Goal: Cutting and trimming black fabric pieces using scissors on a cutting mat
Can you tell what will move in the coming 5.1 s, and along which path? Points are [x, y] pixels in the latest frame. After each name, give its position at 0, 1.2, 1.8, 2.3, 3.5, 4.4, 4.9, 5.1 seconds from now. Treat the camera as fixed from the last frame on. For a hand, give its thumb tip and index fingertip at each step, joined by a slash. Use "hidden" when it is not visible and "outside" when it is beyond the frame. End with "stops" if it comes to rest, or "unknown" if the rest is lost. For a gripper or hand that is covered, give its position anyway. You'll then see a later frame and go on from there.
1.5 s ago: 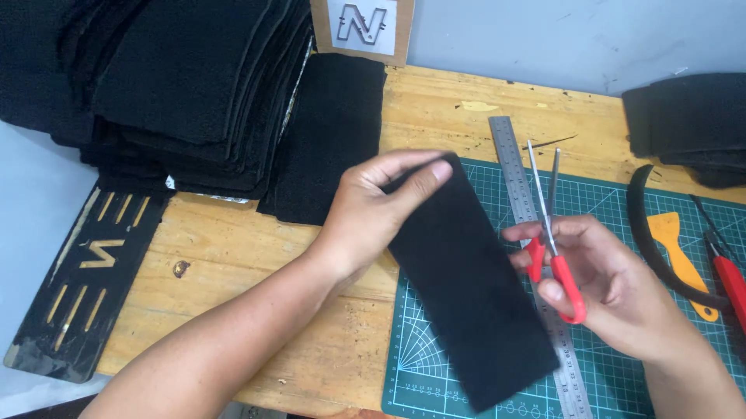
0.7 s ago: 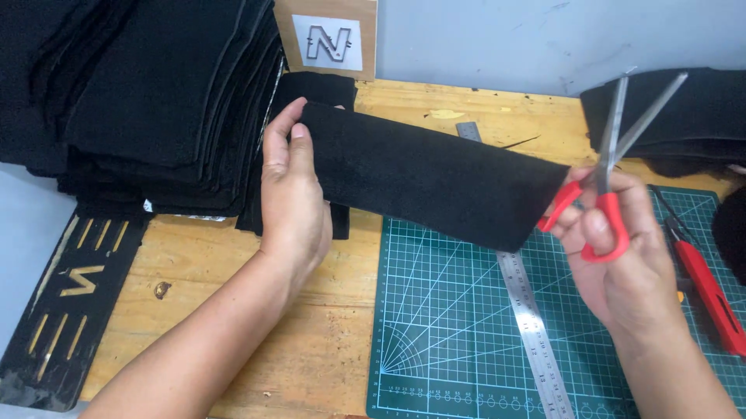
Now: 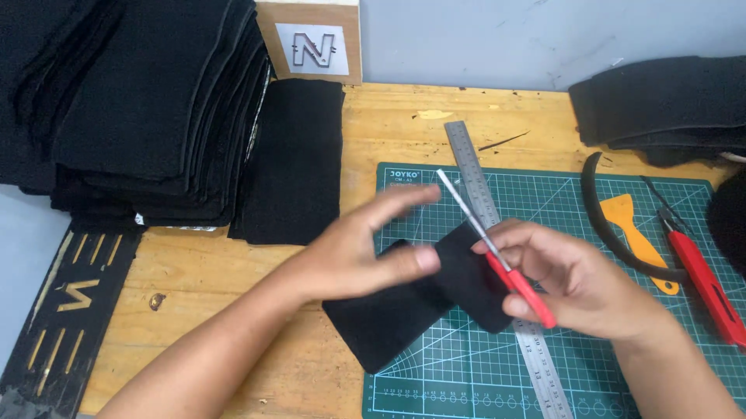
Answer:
red-handled scissors: [492, 249] [461, 251] [464, 245] [479, 236] [473, 240] stops
black fabric strip: [417, 293] [399, 320] [381, 320] [384, 313] [396, 314] [378, 311] [380, 314] [397, 316]
left hand: [429, 259]/[439, 193] [428, 231]/[433, 232] [428, 223]/[432, 216] [423, 217]/[422, 209] [426, 219]/[427, 214] [388, 221]/[431, 214] [406, 223]/[422, 213] [422, 231]/[420, 218]
right hand: [505, 307]/[478, 252] [463, 301]/[457, 243] [460, 301]/[453, 231] [481, 289]/[472, 242] [473, 294]/[472, 240] [476, 298]/[477, 243] [468, 298]/[467, 247] [468, 296]/[468, 244]

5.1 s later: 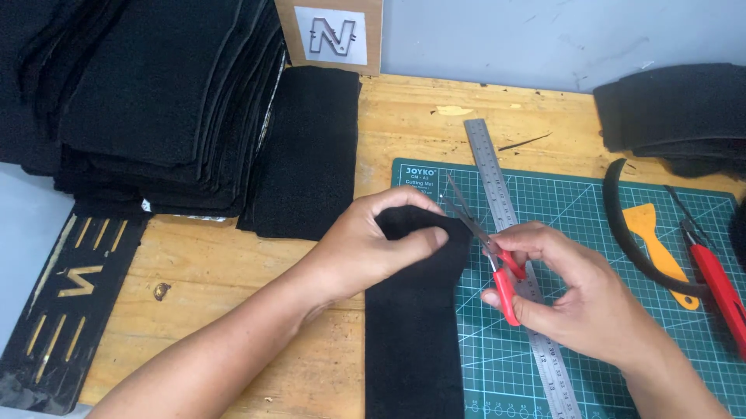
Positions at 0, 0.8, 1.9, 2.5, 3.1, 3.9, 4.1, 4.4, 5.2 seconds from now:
red-handled scissors: [490, 249] [480, 250] [477, 253] [476, 260] [474, 259] [473, 259] [474, 259] [474, 260] [477, 265]
black fabric strip: [414, 321] [411, 328] [407, 329] [408, 331] [407, 332] [405, 332] [405, 332] [403, 333] [392, 334]
left hand: [443, 234]/[442, 220] [454, 236]/[450, 230] [450, 233]/[447, 231] [455, 235]/[451, 233] [453, 234]/[452, 236] [452, 235]/[451, 234] [453, 235]/[450, 235] [452, 236]/[449, 236] [455, 246]/[452, 244]
right hand: [487, 304]/[490, 249] [478, 306]/[482, 250] [476, 307]/[477, 251] [483, 322]/[481, 275] [480, 323]/[477, 276] [479, 322]/[476, 277] [480, 322]/[476, 276] [478, 321]/[477, 278] [484, 325]/[478, 277]

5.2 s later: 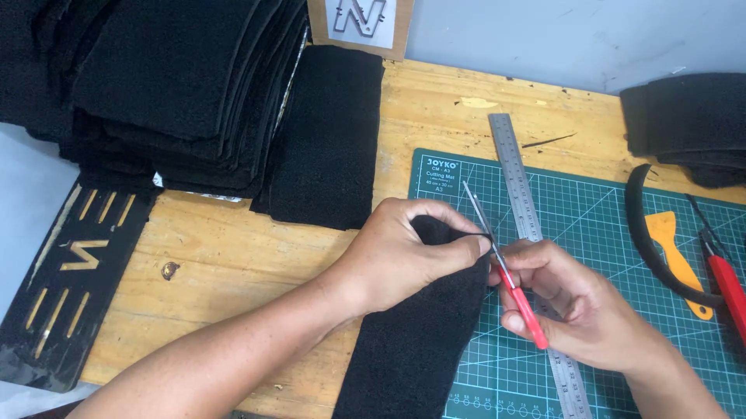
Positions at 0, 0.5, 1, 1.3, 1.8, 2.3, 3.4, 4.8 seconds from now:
red-handled scissors: [501, 263] [502, 269] [503, 276] [503, 278] [504, 284] [504, 285] [531, 261] [516, 270]
black fabric strip: [414, 328] [406, 328] [400, 330] [401, 330] [395, 331] [395, 331] [423, 325] [430, 331]
left hand: [485, 242]/[480, 240] [483, 250]/[480, 249] [481, 256]/[482, 257] [483, 259]/[481, 260] [482, 265]/[473, 265] [483, 266]/[472, 265] [480, 234]/[486, 213] [494, 253]/[494, 245]
right hand: [505, 324]/[502, 275] [509, 331]/[503, 285] [516, 336]/[503, 290] [518, 340]/[505, 296] [518, 344]/[500, 291] [516, 346]/[499, 294] [541, 332]/[518, 271] [530, 333]/[513, 277]

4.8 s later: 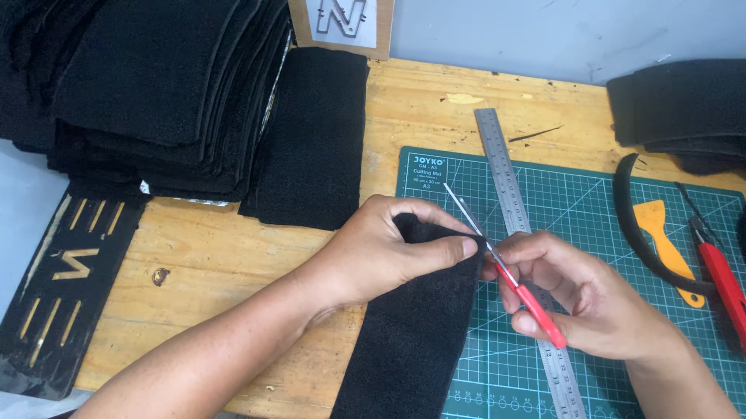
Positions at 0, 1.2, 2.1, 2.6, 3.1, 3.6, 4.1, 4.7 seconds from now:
red-handled scissors: [499, 263] [498, 260] [497, 261] [501, 268] [500, 269] [500, 272] [503, 276] [516, 267]
black fabric strip: [414, 327] [417, 325] [418, 325] [414, 325] [414, 326] [413, 327] [408, 327] [395, 325]
left hand: [475, 247]/[476, 239] [474, 246]/[474, 239] [473, 247]/[473, 240] [473, 251]/[476, 245] [473, 251]/[475, 245] [475, 253]/[474, 247] [475, 259]/[475, 253] [472, 257]/[473, 255]
right hand: [514, 325]/[496, 270] [517, 328]/[499, 273] [512, 326]/[498, 277] [523, 334]/[506, 279] [520, 335]/[501, 284] [525, 338]/[501, 282] [526, 342]/[505, 287] [539, 336]/[515, 279]

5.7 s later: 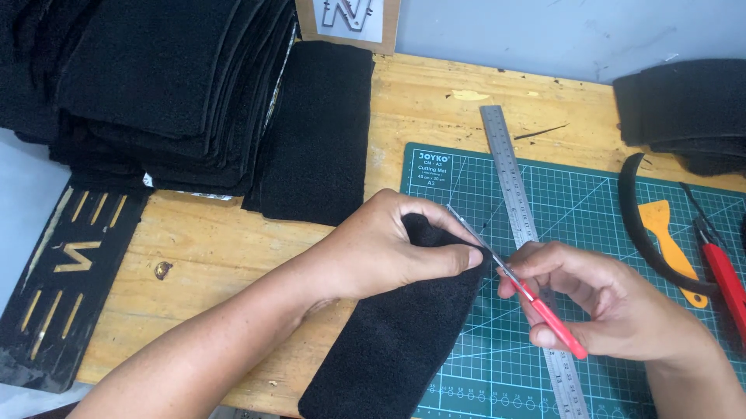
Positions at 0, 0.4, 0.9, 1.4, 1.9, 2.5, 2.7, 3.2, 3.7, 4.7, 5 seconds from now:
red-handled scissors: [511, 275] [509, 275] [537, 238] [514, 246] [507, 245] [504, 244] [505, 244] [509, 243] [508, 245] [510, 245] [521, 231]
black fabric strip: [399, 322] [399, 323] [440, 317] stops
left hand: [478, 258]/[480, 250] [477, 258]/[481, 255] [483, 225]/[489, 207] [480, 221]/[483, 208] [478, 218]/[481, 207] stops
right hand: [536, 340]/[511, 286] [527, 334]/[509, 282] [537, 306]/[519, 246] [516, 308]/[507, 260] [508, 307]/[501, 257] [505, 304]/[501, 255] [504, 305]/[503, 256] [503, 306]/[510, 258] [512, 306]/[507, 260] [513, 308]/[509, 258] [511, 294]/[510, 243]

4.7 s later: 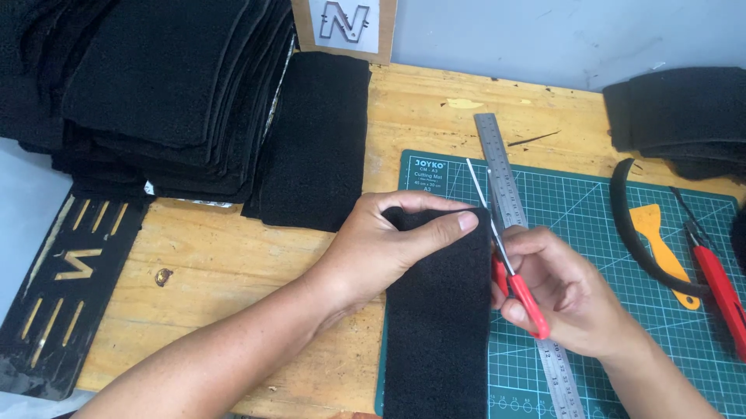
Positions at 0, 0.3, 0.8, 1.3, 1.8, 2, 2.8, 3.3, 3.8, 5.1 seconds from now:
red-handled scissors: [502, 250] [513, 236] [538, 216] [526, 233] [519, 233] [508, 239] [511, 242] [498, 253] stops
black fabric strip: [437, 317] [437, 317] [431, 309] [431, 314] [428, 312] [418, 311] [396, 308] stops
left hand: [471, 221]/[473, 212] [470, 221]/[472, 209] [461, 215]/[464, 194] [458, 217]/[462, 203] [461, 218]/[469, 202] [452, 209]/[458, 204] [467, 225]/[456, 202] stops
right hand: [505, 311]/[502, 262] [504, 298]/[502, 248] [522, 269]/[517, 217] [518, 293]/[508, 234] [511, 290]/[499, 224] [506, 299]/[487, 234] [515, 304]/[506, 254] [511, 314]/[494, 264] [504, 316]/[493, 266] [502, 313]/[491, 267]

